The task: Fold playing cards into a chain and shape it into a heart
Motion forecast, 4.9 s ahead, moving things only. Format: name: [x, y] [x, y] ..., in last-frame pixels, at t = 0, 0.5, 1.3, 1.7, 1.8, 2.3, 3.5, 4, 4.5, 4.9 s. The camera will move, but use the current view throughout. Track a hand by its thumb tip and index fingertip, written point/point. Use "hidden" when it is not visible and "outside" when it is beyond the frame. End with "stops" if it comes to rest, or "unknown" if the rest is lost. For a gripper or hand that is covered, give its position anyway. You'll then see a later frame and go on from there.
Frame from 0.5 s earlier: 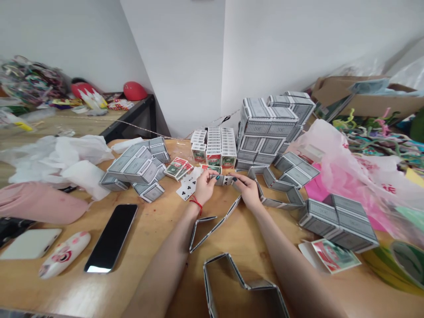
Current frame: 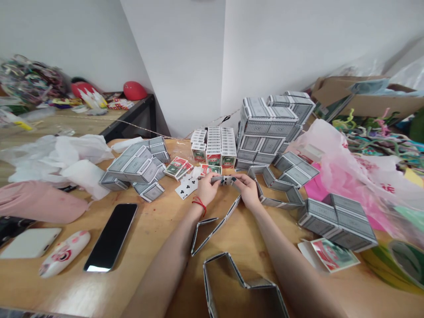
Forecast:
folded playing card chain: [224, 219] [224, 218] [225, 218] [224, 218] [224, 218] [233, 220] [225, 220] [230, 222] [221, 222] [221, 222]
short folded playing card segment: hidden hidden hidden hidden hidden hidden [194, 219] [198, 206] [186, 220] [195, 210]
left hand: [220, 182]/[221, 178] [221, 183]/[225, 179] [224, 184]/[229, 180] [223, 185]/[228, 179] [223, 185]/[228, 179] [224, 185]/[228, 175] [201, 216]/[199, 200] [191, 201]/[198, 203] [197, 216]/[205, 203] [189, 208]/[195, 211]
right hand: [234, 180]/[232, 176] [234, 180]/[231, 177] [236, 177]/[234, 182] [234, 177]/[235, 186] [234, 177]/[235, 186] [238, 176]/[234, 181] [242, 186]/[233, 175] [242, 181]/[234, 175] [242, 179]/[232, 177] [236, 188]/[229, 178]

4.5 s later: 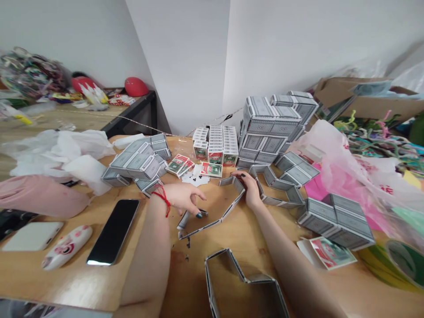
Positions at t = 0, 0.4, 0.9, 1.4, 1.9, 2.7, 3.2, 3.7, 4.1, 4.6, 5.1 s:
folded playing card chain: [221, 220] [221, 220] [217, 209] [215, 207] [217, 207] [217, 207] [217, 208] [225, 212] [231, 218] [237, 226] [244, 225]
heart-shaped playing card loop: [241, 283] [241, 283] [241, 283] [241, 283] [236, 287] [277, 179] [285, 178] stops
short folded playing card segment: [187, 216] [197, 207] [197, 188] [189, 166] [174, 193] [158, 206] [170, 209] [189, 208] [189, 202] [201, 207] [196, 209]
left hand: [199, 212]/[206, 201] [191, 205]/[196, 208] [193, 183]/[199, 183] [185, 168]/[192, 162] [167, 191]/[167, 185] [151, 208]/[150, 199] [165, 209]/[164, 202] [187, 209]/[188, 201] [183, 200]/[187, 196] [198, 207]/[201, 199] [195, 206]/[199, 199]
right hand: [243, 177]/[234, 175] [238, 186]/[231, 176] [242, 184]/[236, 176] [247, 184]/[246, 173] [241, 280]/[239, 265] [291, 161]/[288, 165] [227, 213]/[216, 200] [215, 216]/[212, 216] [231, 221]/[226, 221] [207, 242]/[207, 233] [208, 240]/[200, 240]

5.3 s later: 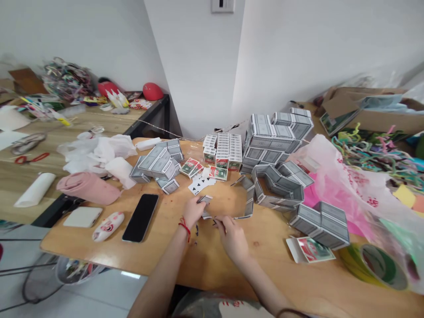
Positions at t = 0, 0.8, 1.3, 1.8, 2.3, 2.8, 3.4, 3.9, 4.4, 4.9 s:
short folded playing card segment: [205, 206] [212, 204] [209, 199] [210, 201] [209, 200] [209, 200] [211, 198] [210, 197] [210, 197] [216, 199]
left hand: [203, 204]/[208, 202] [211, 203]/[215, 205] [207, 196]/[211, 199] [209, 197]/[211, 201] [207, 197]/[209, 201] [207, 197]/[209, 202] [212, 198]/[212, 201] [211, 198]/[212, 199] [210, 198]/[212, 202] [216, 202]/[216, 196]
right hand: [219, 223]/[214, 222] [219, 224]/[215, 225] [224, 218]/[221, 217] [225, 218]/[222, 218] [223, 219]/[219, 220] [222, 219]/[218, 220] [221, 216]/[217, 217] [221, 215]/[219, 215] [231, 218]/[224, 216] [225, 220]/[219, 220]

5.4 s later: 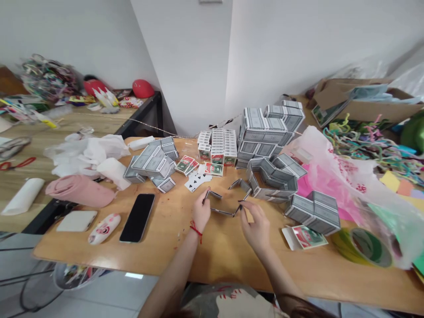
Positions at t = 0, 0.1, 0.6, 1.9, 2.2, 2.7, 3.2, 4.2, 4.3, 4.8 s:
folded playing card chain: [234, 214] [230, 215] [224, 225] [224, 225] [223, 228] [230, 235] [237, 235] [242, 250] stops
left hand: [207, 201]/[211, 189] [205, 199]/[210, 188] [204, 192]/[207, 187] [207, 192]/[209, 189] [204, 195]/[206, 192] [204, 198]/[207, 196] [207, 194]/[211, 191] stops
right hand: [243, 212]/[238, 205] [244, 213]/[239, 206] [239, 218]/[234, 212] [230, 195]/[225, 190] [232, 196]/[228, 196] [236, 198]/[233, 197] stops

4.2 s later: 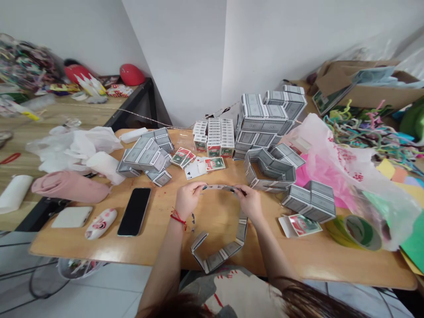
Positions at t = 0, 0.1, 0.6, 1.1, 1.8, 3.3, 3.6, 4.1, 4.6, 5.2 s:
left hand: [203, 187]/[207, 185] [201, 186]/[205, 184] [203, 186]/[207, 184] [202, 185]/[206, 183] [200, 188]/[206, 187] [202, 191]/[209, 190] [204, 192]/[210, 190] [206, 192]/[213, 191] stops

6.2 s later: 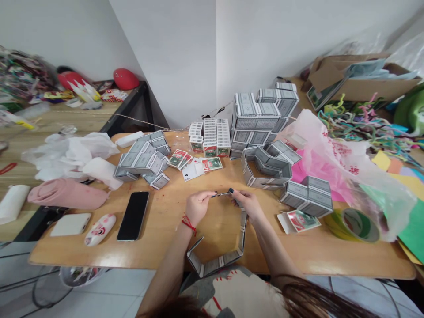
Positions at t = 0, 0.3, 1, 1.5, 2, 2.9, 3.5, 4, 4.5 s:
folded playing card chain: [240, 247] [240, 248] [241, 239] [234, 226] [231, 229] [230, 230] [228, 232] [230, 230] [222, 227]
left hand: [210, 195]/[216, 195] [210, 196]/[217, 195] [210, 188]/[212, 188] [214, 183]/[216, 178] [220, 192]/[224, 185] [223, 191]/[227, 192] [224, 190]/[222, 192] [221, 188]/[221, 192] [220, 188]/[219, 190]
right hand: [232, 191]/[229, 194] [232, 191]/[229, 197] [228, 197]/[223, 200] [225, 200]/[223, 201] [221, 199]/[221, 199] [221, 200]/[221, 202] [222, 199]/[221, 201] [223, 198]/[223, 200] [224, 192]/[225, 190]

